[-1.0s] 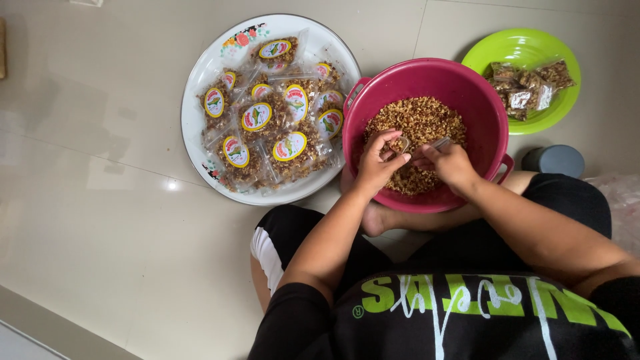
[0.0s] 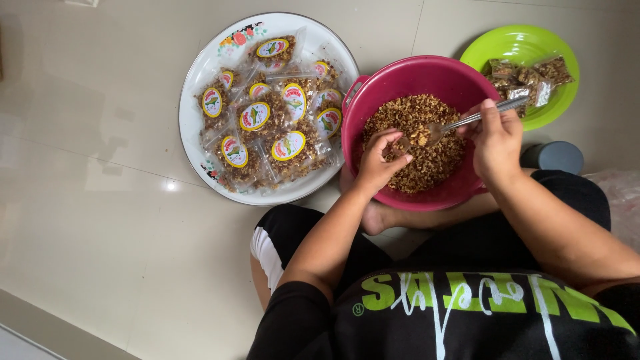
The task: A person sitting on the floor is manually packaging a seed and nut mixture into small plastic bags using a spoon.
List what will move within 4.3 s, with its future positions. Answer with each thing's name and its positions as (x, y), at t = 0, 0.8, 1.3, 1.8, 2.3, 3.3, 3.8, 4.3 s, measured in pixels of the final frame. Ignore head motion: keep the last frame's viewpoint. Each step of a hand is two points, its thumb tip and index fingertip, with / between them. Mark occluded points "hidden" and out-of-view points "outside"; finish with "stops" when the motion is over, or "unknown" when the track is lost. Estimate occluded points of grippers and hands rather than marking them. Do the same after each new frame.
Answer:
metal spoon: (470, 119) (467, 123) (463, 123) (451, 123) (425, 122) stops
small clear plastic bag of nut mix: (398, 147) (399, 149) (398, 148) (403, 155) (411, 160) stops
left hand: (409, 156)/(401, 135) (410, 158)/(400, 136) (407, 154)/(404, 134) (396, 142)/(405, 130) (414, 159)/(414, 145) (411, 151)/(411, 149) stops
right hand: (488, 102)/(474, 112) (479, 110)/(465, 119) (474, 112)/(461, 122) (426, 143)/(425, 139) (415, 154)/(416, 153) stops

